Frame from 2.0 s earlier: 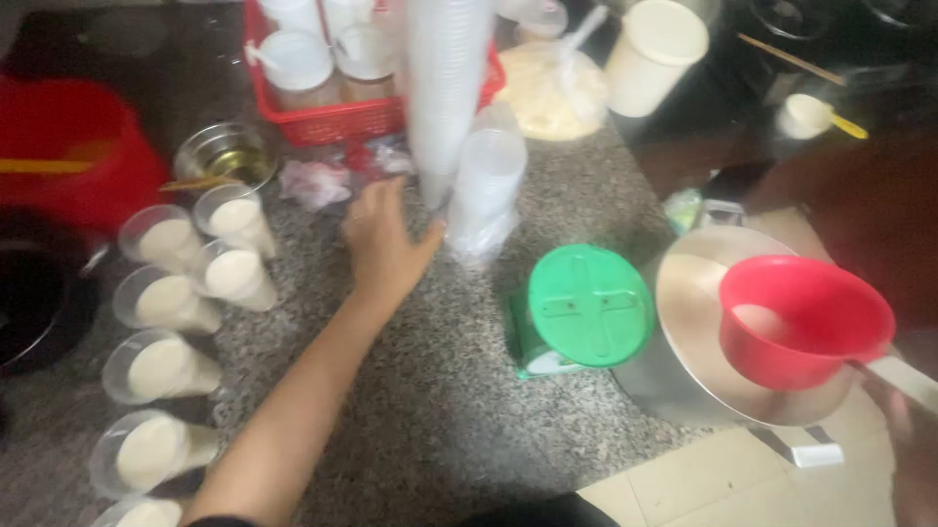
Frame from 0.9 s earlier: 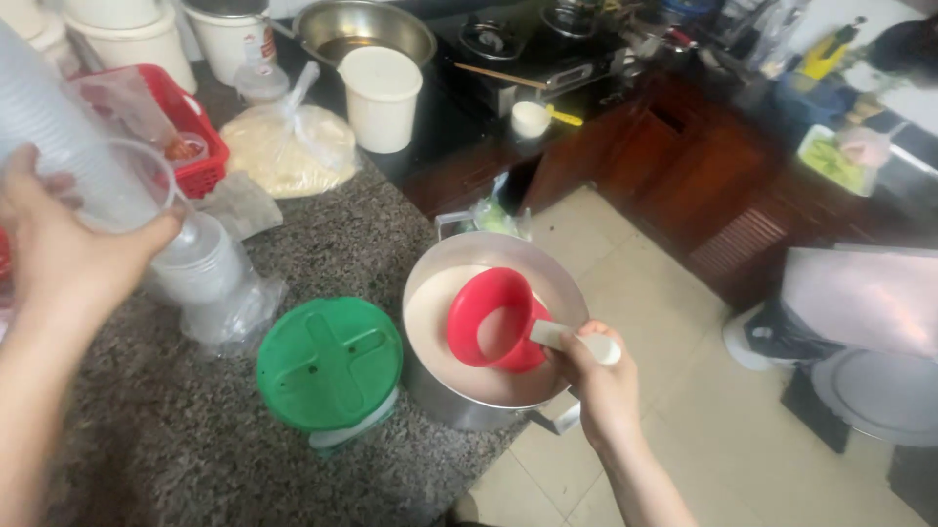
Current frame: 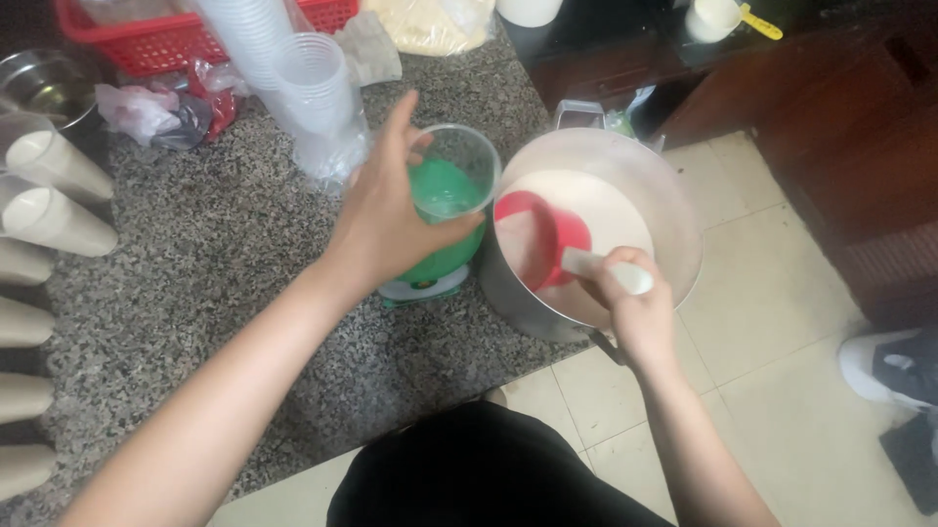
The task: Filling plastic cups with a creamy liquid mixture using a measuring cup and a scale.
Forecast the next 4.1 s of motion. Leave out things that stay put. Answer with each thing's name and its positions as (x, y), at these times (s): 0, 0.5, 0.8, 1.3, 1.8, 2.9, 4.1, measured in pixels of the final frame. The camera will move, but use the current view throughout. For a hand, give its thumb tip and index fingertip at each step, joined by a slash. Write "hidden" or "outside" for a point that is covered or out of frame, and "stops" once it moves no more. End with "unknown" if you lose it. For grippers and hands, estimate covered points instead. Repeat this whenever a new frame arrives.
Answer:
red measuring scoop with white handle: (539, 242) (620, 239) (694, 161) (648, 105) (623, 91) (616, 133) (595, 174)
clear plastic cup: (447, 179) (473, 185) (480, 182) (480, 177) (481, 178) (475, 180) (473, 185)
left hand: (476, 222)/(406, 90) (483, 247)/(428, 139) (478, 240)/(438, 162) (470, 238)/(433, 166) (476, 244)/(434, 169) (444, 251)/(427, 188) (422, 262)/(407, 201)
right hand: (595, 269)/(597, 267) (740, 304)/(752, 312) (855, 289)/(875, 311) (867, 226)/(908, 236) (821, 202)/(895, 192) (808, 209)/(891, 204) (784, 221)/(861, 228)

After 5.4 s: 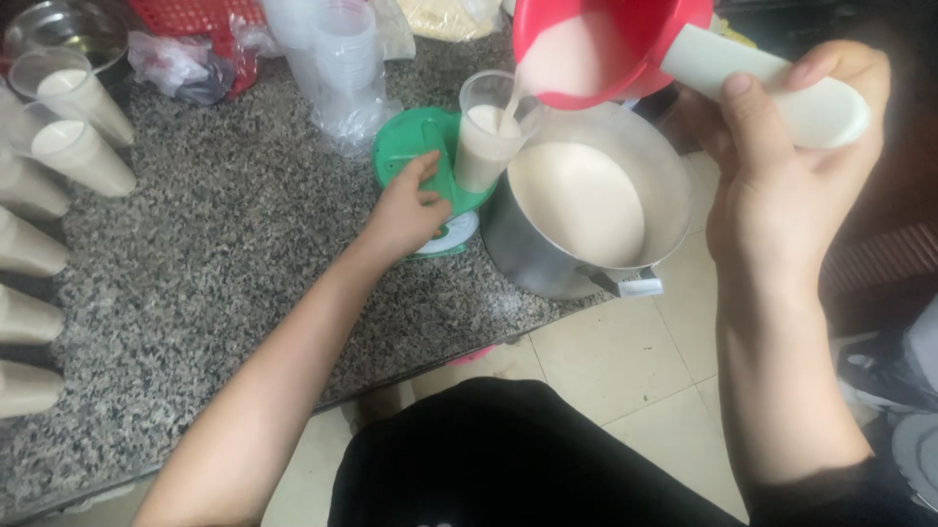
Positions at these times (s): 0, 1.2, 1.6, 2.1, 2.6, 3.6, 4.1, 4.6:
red measuring scoop with white handle: (604, 44) (579, 68) (578, 68) (580, 66) (607, 53) hidden hidden hidden
clear plastic cup: (492, 129) (492, 129) (492, 129) (492, 129) (489, 136) (202, 151) (98, 200) (92, 207)
left hand: (447, 208)/(433, 152) (449, 215)/(436, 161) (451, 214)/(439, 162) (452, 212)/(442, 159) (480, 196)/(438, 130) (245, 157)/(104, 47) (142, 215)/outside (285, 110)/(226, 48)
right hand: (734, 87)/(793, 85) (724, 88)/(781, 81) (709, 95)/(764, 91) (708, 91)/(767, 88) (778, 88)/(806, 96) unknown

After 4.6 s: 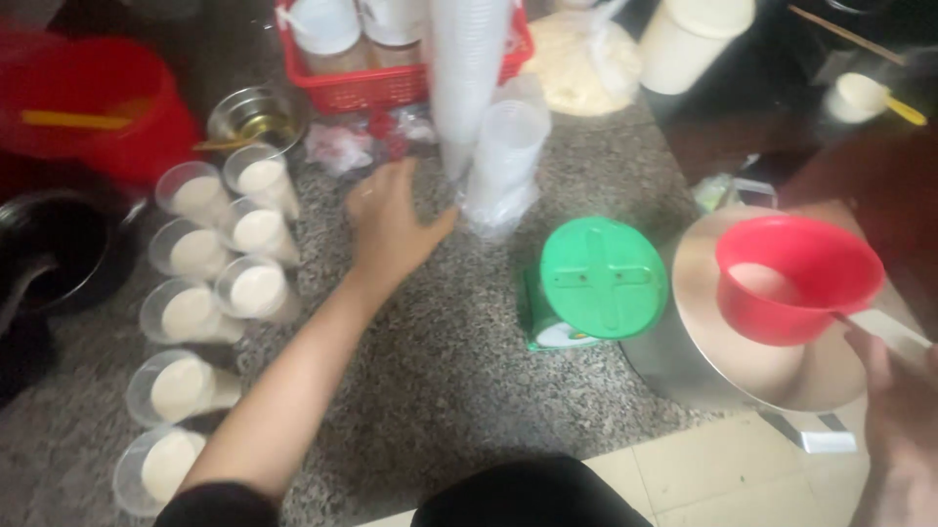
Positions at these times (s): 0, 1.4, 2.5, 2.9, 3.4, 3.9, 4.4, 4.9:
red measuring scoop with white handle: hidden (926, 218) outside outside (845, 289) (763, 320) (828, 300) outside
clear plastic cup: (511, 136) (703, 245) (691, 234) (673, 235) (658, 233) stops
left hand: (451, 214)/(405, 157) (728, 286)/(698, 164) (719, 292)/(658, 199) (697, 302)/(634, 217) (620, 325)/(550, 271) (548, 340)/(488, 305) (544, 348)/(495, 312) (556, 342)/(522, 303)

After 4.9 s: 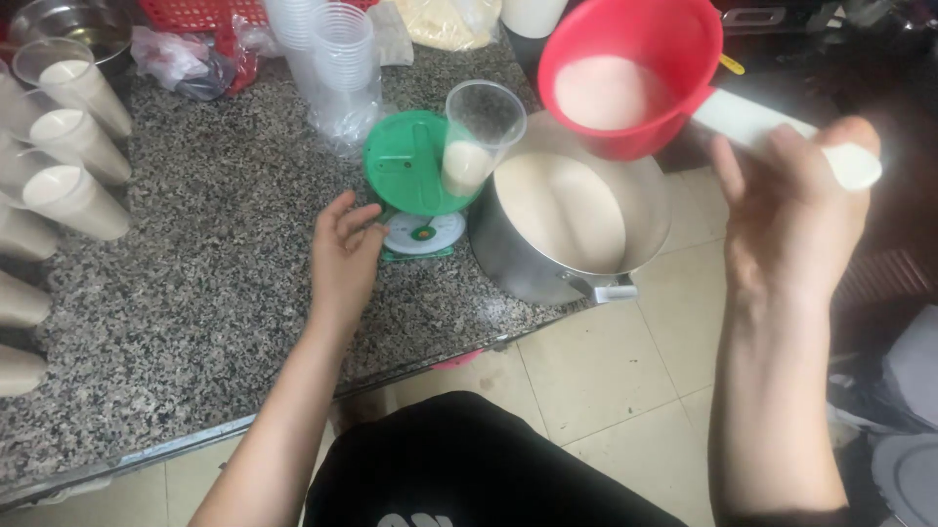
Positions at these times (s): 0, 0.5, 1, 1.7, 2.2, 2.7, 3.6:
red measuring scoop with white handle: (630, 73) (583, 64) (585, 71) (594, 67) stops
left hand: (379, 229)/(350, 195) (379, 223)/(356, 188) (384, 218)/(357, 181) (384, 217)/(356, 180) (386, 215)/(359, 180) (386, 215)/(360, 180) (400, 205)/(373, 169)
right hand: (786, 137)/(822, 141) (730, 115)/(782, 102) (724, 107)/(777, 99) (724, 107)/(781, 96) (730, 103)/(785, 94) (721, 100)/(771, 98) (747, 100)/(794, 97)

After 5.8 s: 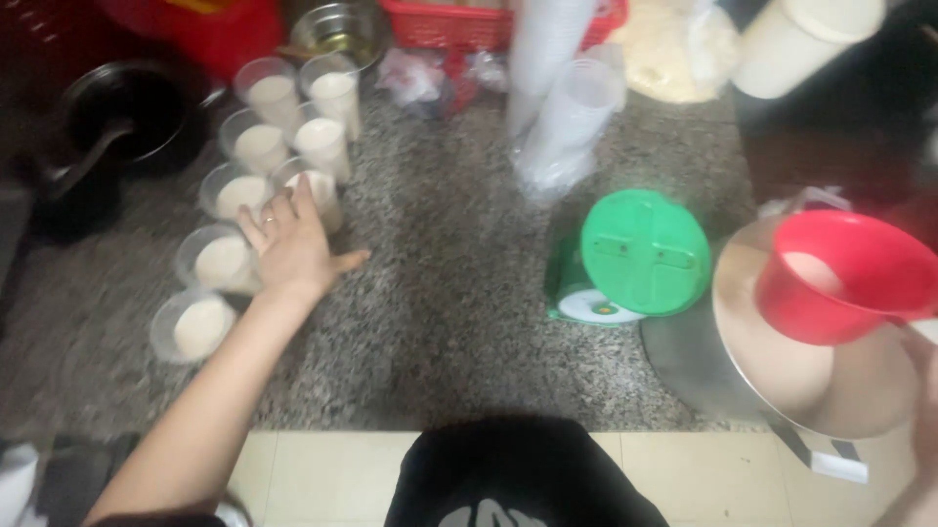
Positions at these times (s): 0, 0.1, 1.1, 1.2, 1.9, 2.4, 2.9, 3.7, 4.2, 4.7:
red measuring scoop with white handle: (847, 275) (830, 275) (851, 292) (857, 290) outside outside outside outside (909, 276) (746, 314)
clear plastic cup: (582, 100) (582, 100) (591, 82) (632, 49) (733, 233) (729, 230) (703, 228) stops
left hand: (365, 262)/(294, 173) (411, 225)/(364, 151) (609, 99)/(586, 12) (647, 90)/outside (748, 278)/(727, 153) (743, 281)/(694, 166) (652, 300)/(589, 217) (575, 345)/(509, 286) (554, 355)/(493, 301) (554, 363)/(493, 309)
right hand: (925, 343)/(899, 333) (915, 351)/(897, 341) outside outside outside outside outside outside outside (824, 334)/(841, 322)

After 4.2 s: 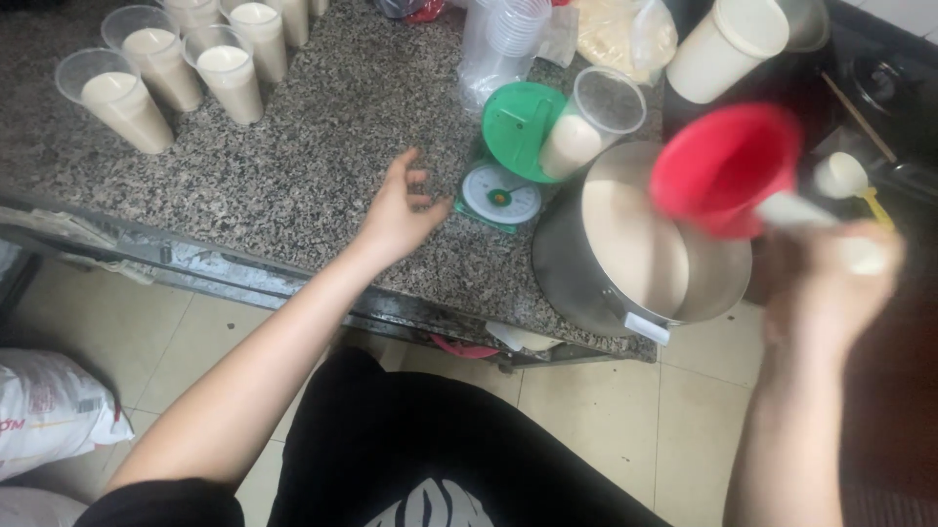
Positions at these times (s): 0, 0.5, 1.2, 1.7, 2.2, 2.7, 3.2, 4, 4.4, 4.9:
red measuring scoop with white handle: (727, 170) (620, 226) (783, 151) (773, 91) (759, 80) (733, 69) (730, 61) (725, 55) stops
left hand: (448, 205)/(411, 149) (445, 212)/(409, 156) (436, 212)/(402, 162) (406, 208)/(368, 161) (393, 209)/(356, 163) (389, 204)/(351, 162) (381, 205)/(344, 165) (374, 208)/(339, 171) stops
right hand: (813, 229)/(839, 222) (675, 250)/(690, 243) (928, 226)/(929, 217) outside/(902, 146) (916, 162)/(885, 128) (862, 149)/(850, 120) (840, 137)/(837, 123) (817, 146)/(859, 138) (813, 145)/(857, 139) (807, 143)/(846, 140)

